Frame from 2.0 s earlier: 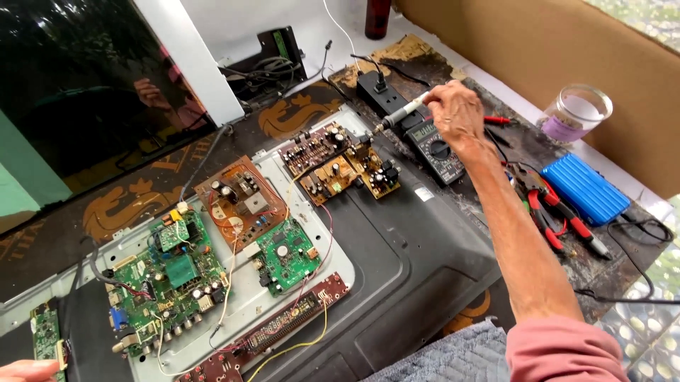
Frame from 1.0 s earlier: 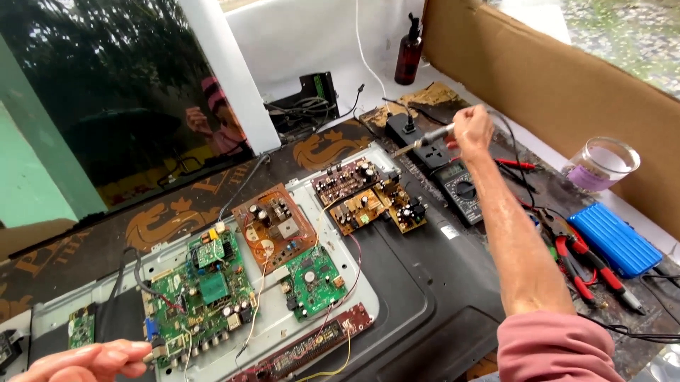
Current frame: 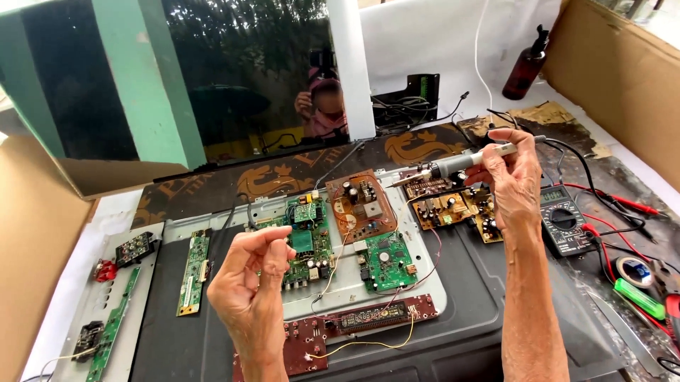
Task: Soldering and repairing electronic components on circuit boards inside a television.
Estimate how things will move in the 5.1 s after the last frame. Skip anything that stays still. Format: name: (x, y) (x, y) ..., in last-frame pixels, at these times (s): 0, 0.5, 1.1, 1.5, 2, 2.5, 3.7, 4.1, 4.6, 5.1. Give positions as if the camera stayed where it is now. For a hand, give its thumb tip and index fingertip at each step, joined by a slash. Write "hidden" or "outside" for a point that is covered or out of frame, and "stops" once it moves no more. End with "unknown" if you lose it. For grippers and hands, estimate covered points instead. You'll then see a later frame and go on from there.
white and grey soldering iron: (463, 161) (425, 211) (365, 218) (377, 219) (487, 174) (488, 174) (467, 178) (449, 185) (447, 180) (442, 182)
left hand: (279, 243)/(288, 234) (383, 256)/(372, 222) (357, 240)/(347, 227) (357, 244)/(353, 217) (289, 233)/(275, 213) (193, 265)/(224, 279) (176, 270)/(202, 267) (174, 270)/(202, 267) (167, 273)/(197, 269) (170, 274)/(200, 268)
right hand: (489, 146)/(495, 135) (435, 198)/(429, 191) (403, 209)/(404, 207) (393, 196)/(389, 209) (520, 153)/(509, 162) (518, 156)/(510, 165) (498, 156)/(492, 165) (465, 162)/(461, 175) (469, 157)/(463, 170) (469, 151)/(461, 164)

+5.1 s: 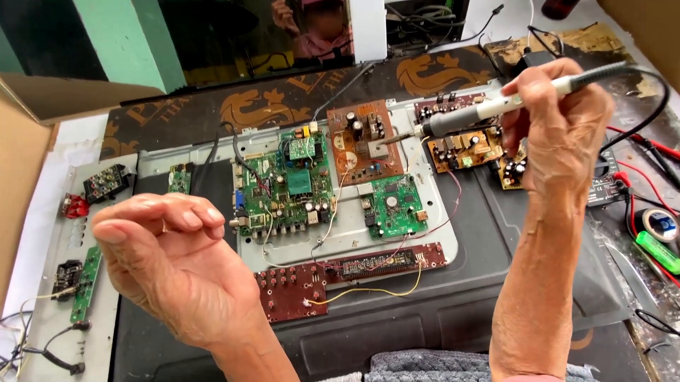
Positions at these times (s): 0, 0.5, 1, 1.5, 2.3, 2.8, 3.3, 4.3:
white and grey soldering iron: (480, 111) (472, 141) (454, 131) (541, 120) (564, 122) (570, 125) (438, 145) (376, 172)
blue-grey textured towel: (457, 367) (457, 367) (457, 367) (457, 367) outside outside (433, 361) (433, 361)
left hand: (108, 230)/(161, 216) (134, 219)/(172, 206) (121, 210)/(163, 204) (422, 273)/(421, 273) (498, 369)/(512, 375) (469, 320)/(491, 324) (211, 239)/(236, 209) (59, 256)/(98, 222)
right hand: (527, 69)/(511, 88) (514, 96)/(505, 120) (489, 92)/(482, 116) (620, 95)/(595, 107) (666, 85)/(634, 125) (673, 98)/(631, 121) (470, 111)/(462, 131) (396, 141)/(396, 162)

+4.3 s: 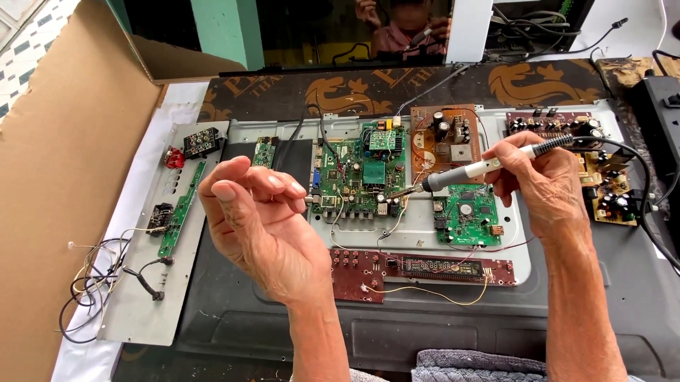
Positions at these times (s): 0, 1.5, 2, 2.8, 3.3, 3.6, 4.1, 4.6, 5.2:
left hand: (223, 190)/(247, 169) (216, 188)/(235, 169) (216, 187)/(236, 172) (209, 190)/(230, 172) (203, 193)/(223, 173) (212, 188)/(225, 172) (212, 190)/(257, 215) (231, 179)/(276, 193) (245, 173)/(282, 191)

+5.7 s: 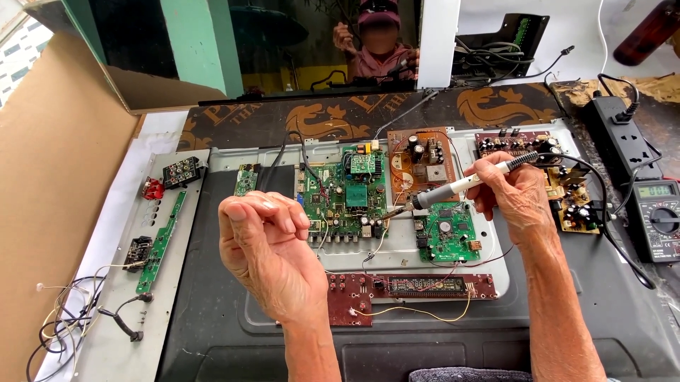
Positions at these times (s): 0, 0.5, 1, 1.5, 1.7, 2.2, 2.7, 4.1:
white and grey soldering iron: (450, 189) (451, 188) (478, 176) (523, 159) (525, 157) (541, 148) (524, 153) (522, 152)
right hand: (477, 163)/(470, 180) (477, 161)/(472, 179) (512, 150)/(504, 162) (563, 142)/(552, 156) (566, 142)/(555, 154) (588, 140)/(573, 150) (567, 141)/(553, 150) (565, 141)/(550, 151)

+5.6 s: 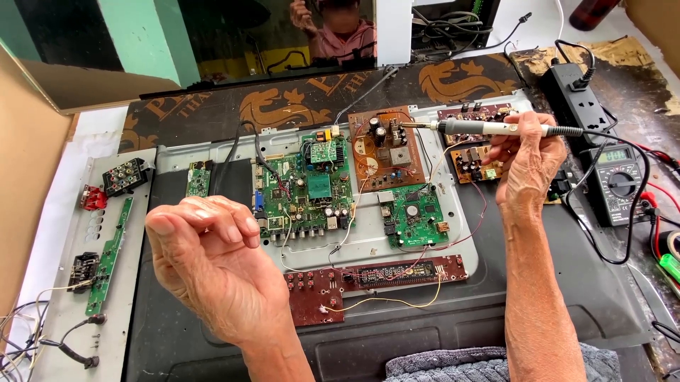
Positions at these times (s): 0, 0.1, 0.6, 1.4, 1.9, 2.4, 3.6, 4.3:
white and grey soldering iron: (483, 127) (486, 130) (486, 141) (463, 150) (475, 142) (494, 139) (481, 151) (472, 154)
right hand: (527, 111)/(512, 125) (528, 112)/(514, 128) (526, 117)/(515, 133) (499, 121)/(487, 139) (517, 118)/(506, 132) (541, 116)/(525, 133) (518, 119)/(506, 138) (503, 122)/(494, 141)

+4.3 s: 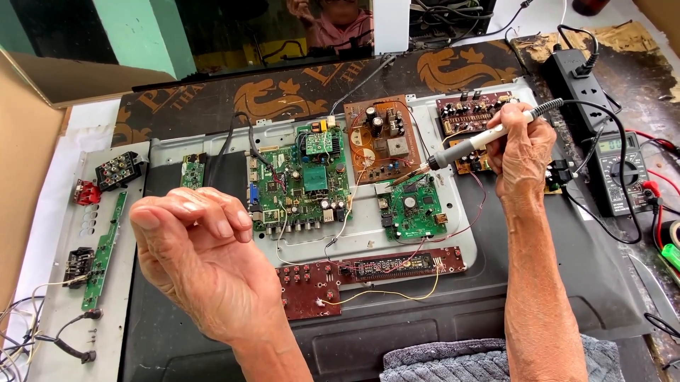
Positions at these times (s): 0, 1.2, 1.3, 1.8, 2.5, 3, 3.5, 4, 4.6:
white and grey soldering iron: (471, 144) (486, 142) (492, 142) (476, 149) (474, 151) (483, 151) (483, 153) (483, 154) (478, 154)
left hand: (145, 215)/(199, 223) (146, 215)/(201, 223) (148, 214)/(201, 223) (152, 212)/(204, 221) (156, 212)/(207, 221) stops
right hand: (503, 111)/(494, 130) (522, 108)/(514, 127) (528, 108)/(518, 127) (509, 109)/(501, 131) (507, 108)/(497, 131) (518, 105)/(509, 131) (515, 106)/(508, 133) (514, 107)/(508, 134) (508, 108)/(503, 134)

